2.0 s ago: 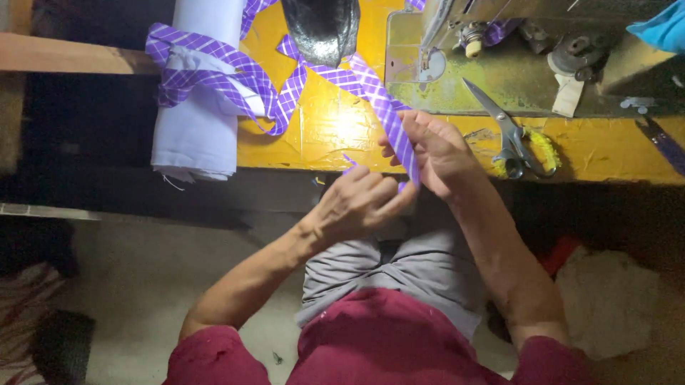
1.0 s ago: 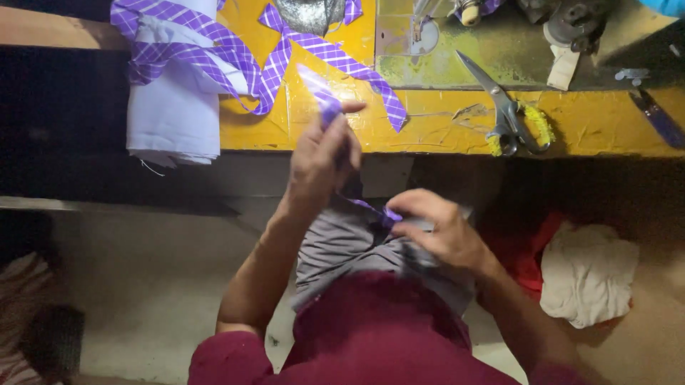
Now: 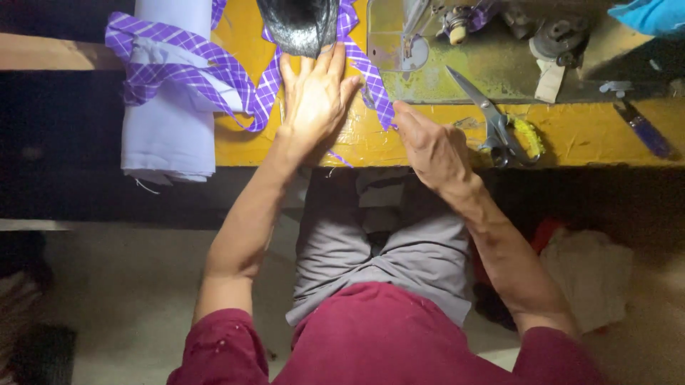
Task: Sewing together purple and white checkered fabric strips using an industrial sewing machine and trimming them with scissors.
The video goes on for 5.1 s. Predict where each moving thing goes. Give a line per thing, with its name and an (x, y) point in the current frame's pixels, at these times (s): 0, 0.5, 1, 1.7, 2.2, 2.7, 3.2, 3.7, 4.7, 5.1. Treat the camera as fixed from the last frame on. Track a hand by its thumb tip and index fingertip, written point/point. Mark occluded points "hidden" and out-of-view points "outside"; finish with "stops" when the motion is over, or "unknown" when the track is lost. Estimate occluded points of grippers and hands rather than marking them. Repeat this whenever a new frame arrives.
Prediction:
short purple checkered fabric strip: (402, 144) (430, 147) (416, 144) (359, 155) (354, 160) (353, 158) (354, 159) (352, 158) (352, 155) (349, 147)
left hand: (359, 73)/(339, 40) (354, 53)/(339, 12) (424, 126)/(419, 99) (390, 85)/(388, 81) (387, 90)/(391, 81) (390, 88)/(394, 81) (387, 90)/(397, 84) (381, 92)/(398, 86) (386, 88)/(397, 81) (381, 88)/(398, 76)
right hand: (398, 121)/(401, 127) (411, 103)/(409, 101) (415, 95)/(419, 99) (409, 71)/(410, 74) (402, 71)/(404, 72) (403, 70)/(407, 70) (413, 69)/(415, 71) (420, 153)/(425, 142) (421, 78)/(403, 71) (426, 75)/(406, 71)

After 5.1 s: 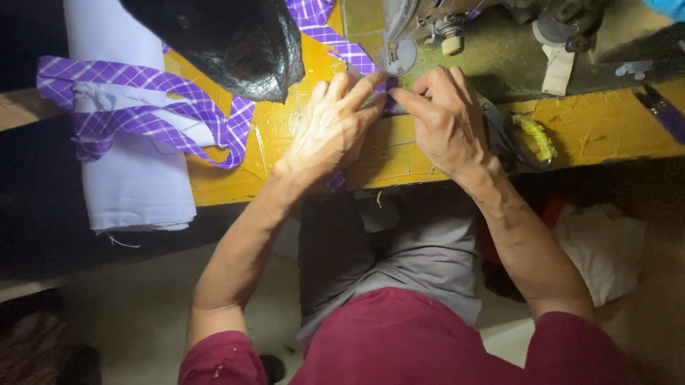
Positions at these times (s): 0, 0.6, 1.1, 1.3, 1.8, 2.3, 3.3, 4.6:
short purple checkered fabric strip: (338, 180) (338, 172) (340, 169) (345, 167) (348, 164) (349, 164) (351, 165) (366, 154)
left hand: (367, 110)/(385, 94) (360, 106)/(386, 96) (360, 103)/(389, 88) (360, 102)/(390, 87) (360, 103)/(389, 86) (363, 104)/(389, 88) (366, 105)/(386, 92) (369, 91)/(388, 66)
right hand: (416, 91)/(393, 88) (421, 107)/(394, 110) (421, 106)/(395, 111) (422, 106)/(395, 110) (421, 106)/(396, 110) (428, 101)/(402, 99) (423, 100)/(396, 99) (427, 74)/(396, 67)

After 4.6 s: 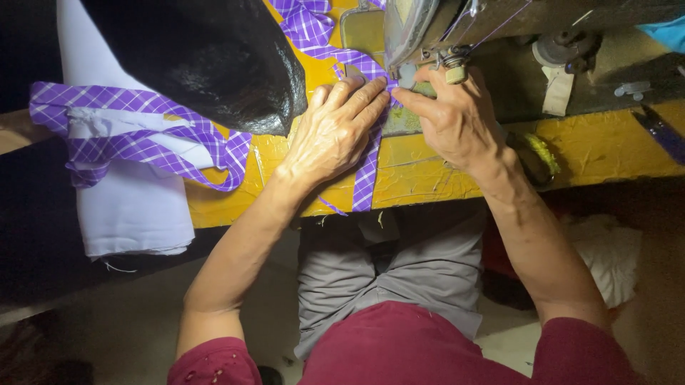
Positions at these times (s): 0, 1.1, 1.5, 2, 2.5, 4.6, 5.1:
short purple checkered fabric strip: (366, 176) (366, 178) (364, 182) (363, 183) (363, 183) (369, 163) (367, 151)
left hand: (369, 114)/(388, 90) (367, 114)/(388, 90) (365, 118)/(387, 91) (362, 115)/(386, 89) (360, 107)/(384, 81) (381, 45)/(376, 52) (347, 24)/(349, 32)

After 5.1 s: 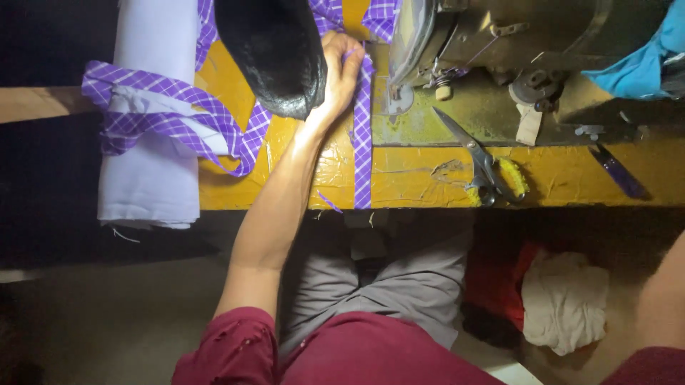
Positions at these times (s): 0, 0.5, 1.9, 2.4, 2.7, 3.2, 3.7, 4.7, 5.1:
scissors with yellow-wrapped handles: (478, 154) (478, 154) (375, 191) (370, 188) (382, 213) (379, 220) (393, 216) (436, 175) (446, 212)
short purple checkered fabric strip: (363, 155) (350, 146) (335, 187) (334, 186) (331, 191) (333, 204) (331, 204) (339, 202) (348, 202)
long purple checkered fabric strip: (253, 137) (255, 137) (245, 145) (246, 144) (245, 143) (242, 150) stops
left hand: (357, 48)/(357, 55) (326, 46)/(325, 45) (317, 115)/(320, 116) (315, 113)/(316, 113) (317, 120)/(323, 104) (335, 130)/(337, 127) (345, 153)/(335, 130) (343, 155)/(343, 129) (347, 152)/(348, 140)

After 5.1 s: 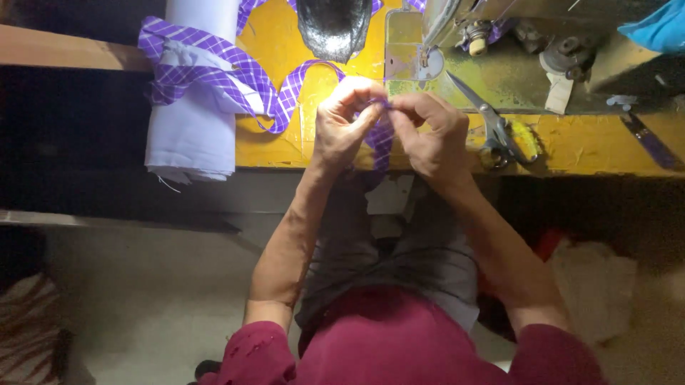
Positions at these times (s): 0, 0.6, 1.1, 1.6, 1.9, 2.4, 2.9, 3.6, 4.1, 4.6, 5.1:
scissors with yellow-wrapped handles: (492, 120) (492, 120) (464, 105) (414, 143) (413, 145) (420, 154) (506, 123) stops
short purple checkered fabric strip: (382, 155) (380, 156) (378, 157) (378, 156) (378, 157) (378, 158) (380, 157) (373, 136) (408, 144) (415, 99) (415, 99)
long purple checkered fabric strip: (286, 101) (286, 99) (286, 99) (284, 100) (285, 99) (285, 100) (286, 100) (252, 78) (285, 97) stops
left hand: (384, 104)/(387, 91) (371, 102)/(378, 93) (376, 104)/(382, 97) (377, 107)/(381, 98) (375, 109)/(381, 101) (375, 111)/(381, 104) (370, 107)/(375, 99) (309, 62)/(306, 90) (425, 64)/(415, 55) (417, 58)/(417, 58) (411, 51)/(416, 51)
right hand: (391, 111)/(389, 103) (430, 98)/(426, 86) (453, 100)/(450, 97) (390, 117)/(391, 132) (385, 111)/(392, 137) (387, 109)/(393, 138) (425, 107)/(429, 95) (388, 171)/(386, 167) (425, 124)/(433, 120) (428, 44)/(432, 39) (431, 59)/(428, 60)

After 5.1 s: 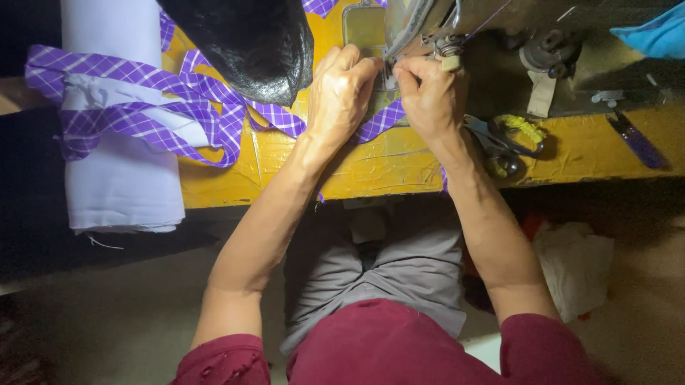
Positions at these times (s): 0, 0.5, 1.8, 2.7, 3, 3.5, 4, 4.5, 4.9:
left hand: (373, 63)/(379, 62) (376, 54)/(380, 55) (373, 59)/(385, 60) (381, 64)/(386, 66) (356, 52)/(361, 42) (373, 63)/(369, 77) (361, 68)/(354, 53) (345, 51)/(347, 53) (342, 52)/(352, 64)
right hand: (398, 68)/(395, 67) (408, 59)/(412, 60) (399, 66)/(394, 60) (402, 65)/(399, 62) (399, 65)/(396, 67) (395, 79)/(389, 71) (393, 68)/(399, 62) (411, 88)/(405, 91) (428, 85)/(419, 90)

